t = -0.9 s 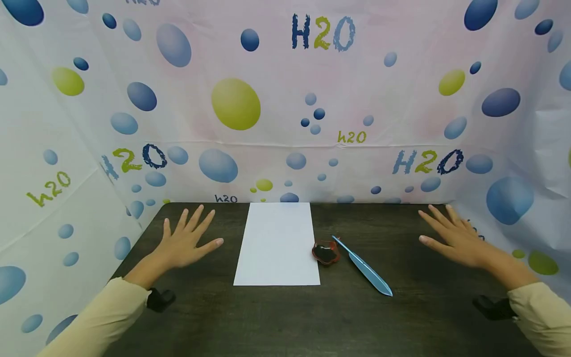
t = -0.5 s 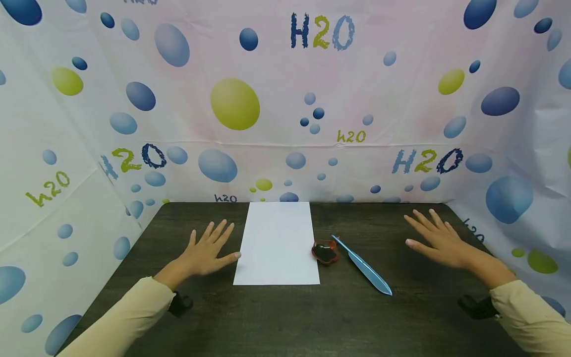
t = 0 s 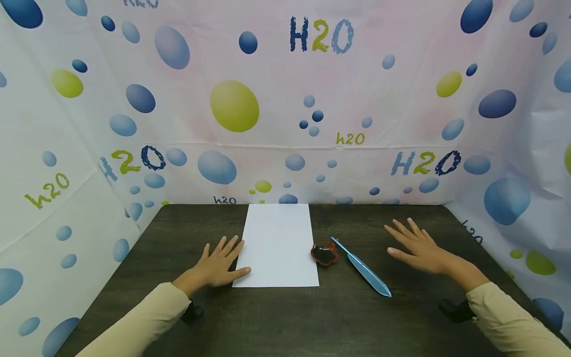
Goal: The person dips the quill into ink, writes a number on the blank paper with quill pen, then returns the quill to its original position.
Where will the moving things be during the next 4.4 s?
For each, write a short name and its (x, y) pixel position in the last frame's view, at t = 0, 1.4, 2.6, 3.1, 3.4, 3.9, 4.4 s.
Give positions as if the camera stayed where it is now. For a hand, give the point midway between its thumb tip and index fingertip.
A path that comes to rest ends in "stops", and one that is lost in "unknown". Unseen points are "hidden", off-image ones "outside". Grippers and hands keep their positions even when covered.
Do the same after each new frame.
right hand: (387, 239) (352, 249) (347, 250) (346, 254) (345, 255) (345, 256) (346, 247)

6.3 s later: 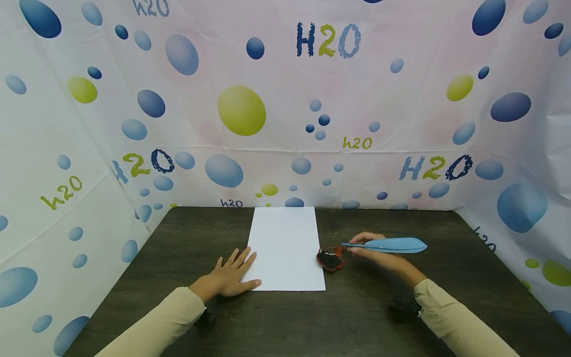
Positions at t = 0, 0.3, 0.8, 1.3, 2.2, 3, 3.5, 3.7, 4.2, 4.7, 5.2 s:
blue feather quill pen: (385, 245) (385, 244) (371, 241) (364, 237) (359, 238) (359, 240) stops
right hand: (351, 247) (350, 250) (342, 256) (338, 257) (335, 259) stops

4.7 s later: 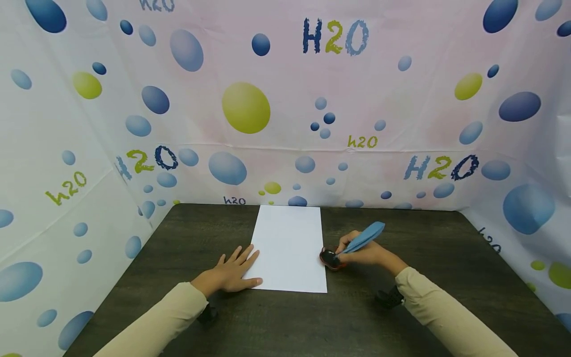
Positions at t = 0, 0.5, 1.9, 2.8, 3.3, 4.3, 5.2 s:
blue feather quill pen: (360, 241) (359, 241) (336, 219) (314, 214) (311, 217) (313, 222) (310, 224)
right hand: (339, 259) (339, 261) (313, 228) (297, 220) (295, 224) (298, 229) (294, 231)

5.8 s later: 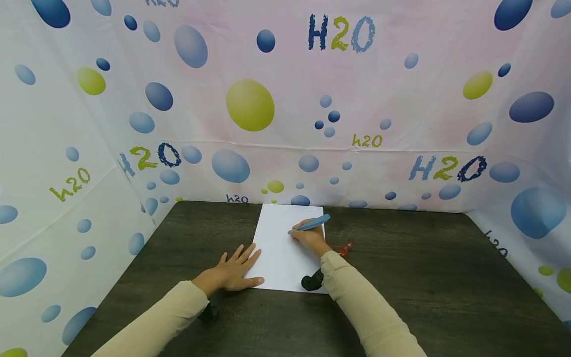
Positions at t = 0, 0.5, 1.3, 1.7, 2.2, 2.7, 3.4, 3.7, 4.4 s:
blue feather quill pen: (310, 225) (308, 226) (308, 227) (309, 227) (312, 228) (318, 228) (324, 225) (325, 224) (319, 224)
right hand: (292, 233) (288, 237) (288, 242) (291, 246) (295, 248) (301, 247) (306, 242) (306, 239) (300, 237)

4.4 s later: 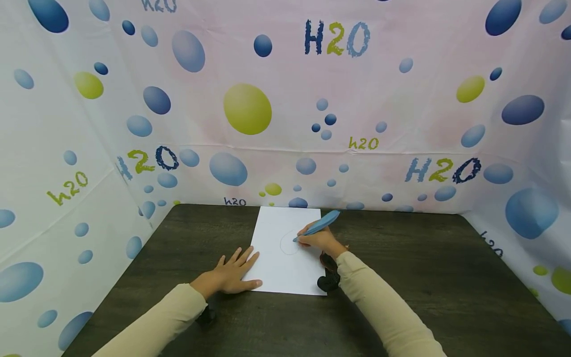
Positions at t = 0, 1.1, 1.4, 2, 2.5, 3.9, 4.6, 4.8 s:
blue feather quill pen: (317, 226) (307, 230) (305, 230) (305, 231) (308, 227) (346, 218) (360, 230) (360, 236)
right hand: (298, 239) (286, 244) (286, 245) (285, 245) (286, 240) (319, 223) (338, 224) (341, 225)

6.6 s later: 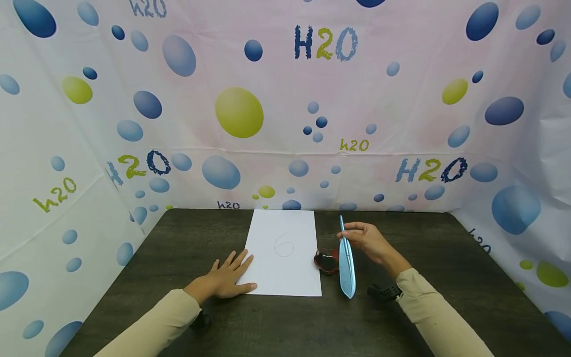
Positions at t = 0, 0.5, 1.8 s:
blue feather quill pen: (345, 258) (358, 259) (365, 275)
right hand: (343, 230) (346, 237) (345, 255)

